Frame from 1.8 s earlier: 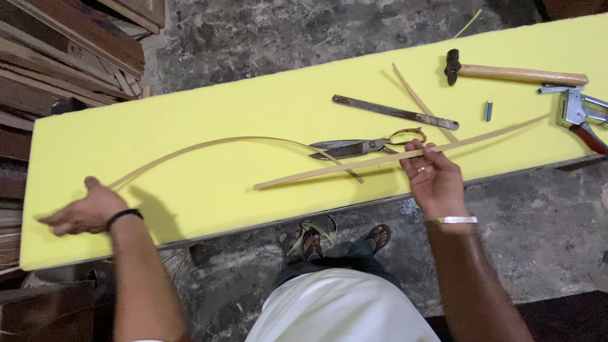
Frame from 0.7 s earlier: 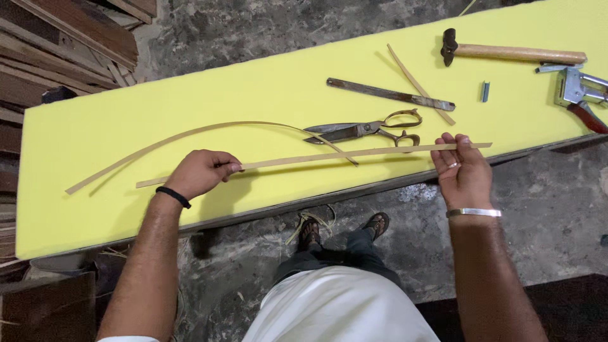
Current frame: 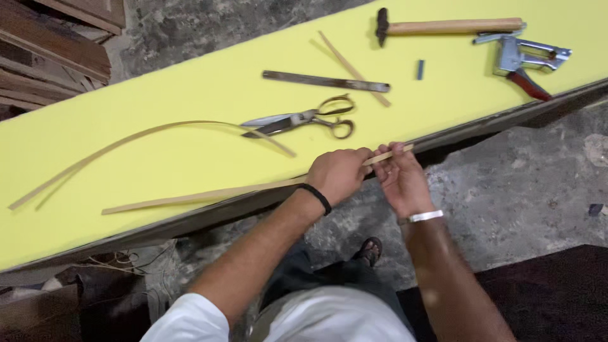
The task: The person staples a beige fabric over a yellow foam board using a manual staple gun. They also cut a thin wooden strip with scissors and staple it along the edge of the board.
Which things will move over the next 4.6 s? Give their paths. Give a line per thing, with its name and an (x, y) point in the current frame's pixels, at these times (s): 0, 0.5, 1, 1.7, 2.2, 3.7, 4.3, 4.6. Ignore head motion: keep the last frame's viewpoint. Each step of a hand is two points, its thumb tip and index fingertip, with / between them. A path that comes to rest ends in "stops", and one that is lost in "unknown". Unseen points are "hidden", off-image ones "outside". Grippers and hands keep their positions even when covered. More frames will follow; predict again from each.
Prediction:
straight thin wooden strip: (258, 187) (280, 190) (293, 195) (365, 167) (371, 171) (356, 179) (333, 189) (315, 197)
metal staple gun with red handle: (523, 61) (493, 57) (478, 96) (381, 182) (385, 182) (376, 185) (371, 193) (371, 189)
left hand: (368, 169)/(365, 162) (364, 170)/(382, 150) (359, 173)/(378, 151) (343, 187)/(360, 168) (360, 185)/(369, 173) (364, 178)/(367, 173) (325, 198)/(324, 197) (321, 200)/(330, 195)
right hand: (400, 146)/(391, 147) (486, 81)/(522, 32) (476, 121)/(498, 99) (377, 196)/(387, 180) (384, 193)/(391, 183) (379, 197)/(386, 189) (373, 214)/(378, 193) (373, 207)/(380, 190)

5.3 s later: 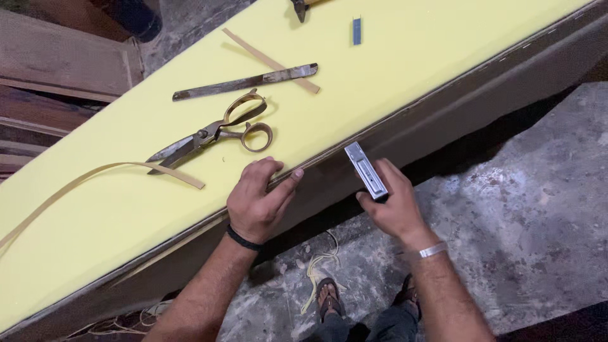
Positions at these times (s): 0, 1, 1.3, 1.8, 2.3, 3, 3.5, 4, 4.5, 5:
straight thin wooden strip: (277, 180) (217, 219) (220, 218) (199, 224) (198, 227) (199, 229) (198, 230) (236, 201) (238, 203) (231, 206)
metal staple gun with red handle: (366, 171) (357, 179) (350, 183) (328, 191) (331, 193) (334, 191) (314, 199) (300, 201) (289, 216) (287, 211)
left hand: (292, 184)/(297, 170) (289, 190)/(295, 172) (293, 191)/(302, 172) (269, 198)/(274, 181) (274, 201)/(274, 184) (273, 200)/(275, 184) (268, 205)/(272, 189) (229, 217)/(229, 206) (228, 217)/(229, 203) (211, 229)/(218, 211)
right hand: (362, 195)/(367, 176) (354, 202)/(355, 179) (350, 199)/(356, 186) (332, 214)/(334, 189) (330, 212)/(329, 194) (329, 200)/(333, 196) (314, 212)/(322, 204) (305, 221)/(307, 201) (293, 238)/(293, 210) (280, 234)/(281, 220)

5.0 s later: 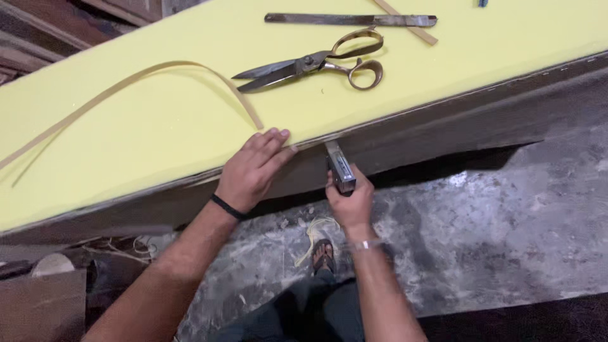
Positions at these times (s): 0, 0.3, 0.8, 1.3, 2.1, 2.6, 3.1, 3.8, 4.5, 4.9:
straight thin wooden strip: (300, 148) (266, 173) (249, 171) (235, 178) (244, 174) (246, 175) (247, 174) (230, 177) (249, 174) (247, 173)
metal staple gun with red handle: (340, 166) (334, 217) (322, 180) (312, 182) (297, 185) (301, 187) (288, 190) (267, 193) (254, 202) (255, 198)
left hand: (275, 168)/(288, 150) (240, 196)/(248, 183) (230, 182)/(234, 174) (226, 189)/(226, 182) (234, 191)/(233, 179) (233, 189)/(234, 179) (236, 184)/(236, 177) (210, 193)/(205, 184) stops
right hand: (330, 188)/(333, 175) (314, 239)/(325, 219) (310, 195)/(322, 178) (303, 185)/(313, 184) (288, 203)/(294, 185) (288, 193)/(297, 190) (281, 205)/(289, 189) (266, 209)/(271, 194) (247, 219)/(252, 196) (250, 203)/(259, 205)

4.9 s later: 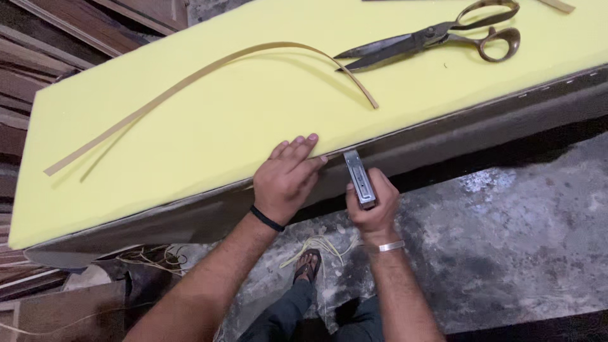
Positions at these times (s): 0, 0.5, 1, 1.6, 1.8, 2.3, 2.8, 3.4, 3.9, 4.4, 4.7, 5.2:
straight thin wooden strip: (371, 143) (355, 151) (370, 148) (364, 151) (361, 151) (356, 151) (353, 153) (349, 152) (348, 154) (346, 157) stops
metal staple gun with red handle: (359, 178) (342, 195) (339, 189) (313, 196) (304, 203) (270, 210) (246, 219) (247, 215) (229, 221) (211, 230) (201, 231) (205, 231)
left hand: (318, 171)/(322, 157) (282, 182)/(279, 176) (282, 186)/(284, 177) (280, 186)/(282, 177) (250, 193)/(256, 183) (249, 195)/(253, 186) (245, 199)/(249, 187) (229, 201)/(228, 191) (223, 202)/(224, 193) (218, 203)/(219, 194) stops
right hand: (353, 183)/(364, 185) (335, 214)/(345, 189) (337, 195)/(346, 194) (319, 201)/(328, 201) (313, 214)/(321, 194) (293, 204)/(299, 201) (280, 222)/(285, 200) (277, 215)/(284, 207) (263, 218)/(269, 216) (245, 232)/(253, 212) (240, 229)/(248, 214) (242, 225)/(251, 221)

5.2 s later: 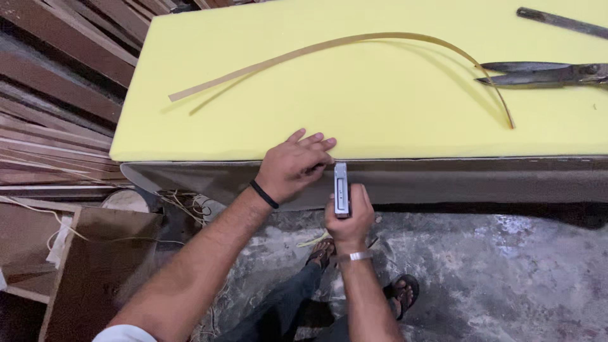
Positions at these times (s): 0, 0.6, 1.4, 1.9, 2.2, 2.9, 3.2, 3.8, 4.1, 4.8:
curved thin wooden strip: (331, 44) (331, 44) (331, 44) (325, 41) (332, 58) (299, 110) (236, 123) (201, 130) (194, 148) (145, 191)
metal staple gun with red handle: (341, 189) (326, 186) (369, 180) (363, 42) (391, 36) (329, 41) stops
left hand: (322, 167)/(327, 157) (302, 138)/(313, 132) (295, 138)/(305, 136) (291, 72)/(285, 51) (276, 77)/(277, 80) (177, 140)/(180, 136) (135, 138)/(138, 135) (128, 130)/(133, 130) (128, 134)/(134, 132) (278, 162)/(284, 159)
right hand: (333, 193)/(342, 192) (319, 200)/(329, 185) (341, 215)/(382, 179) (349, 124)/(381, 76) (372, 125)/(382, 115) (441, 44)/(391, 57) (403, 63)/(364, 84) (369, 152)/(356, 143) (358, 170)/(342, 172) (339, 157)/(338, 156)

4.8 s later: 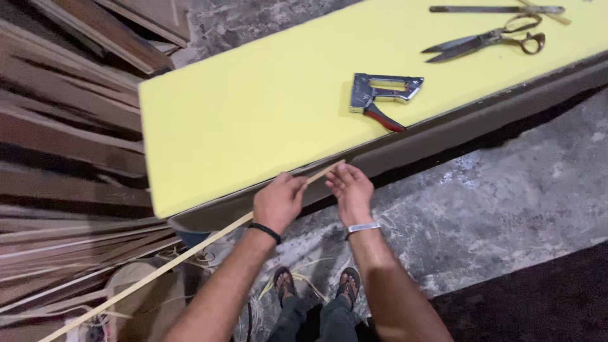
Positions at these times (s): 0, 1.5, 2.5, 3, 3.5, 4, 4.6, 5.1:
curved thin wooden strip: (190, 253) (222, 227) (215, 228) (181, 245) (165, 246) stops
metal staple gun with red handle: (378, 95) (373, 149) (339, 204) (326, 200) (307, 209) (296, 222) (287, 218) (291, 215)
left hand: (305, 185)/(306, 181) (318, 179)/(319, 174) (318, 183)/(320, 177) (277, 196)/(280, 188) (273, 198)/(273, 192) stops
right hand: (343, 166)/(340, 165) (366, 167)/(380, 136) (340, 215)/(341, 191) (330, 205)/(332, 194) (321, 215)/(319, 194) (313, 225)/(313, 200) (306, 223)/(305, 198) (307, 213)/(306, 198)

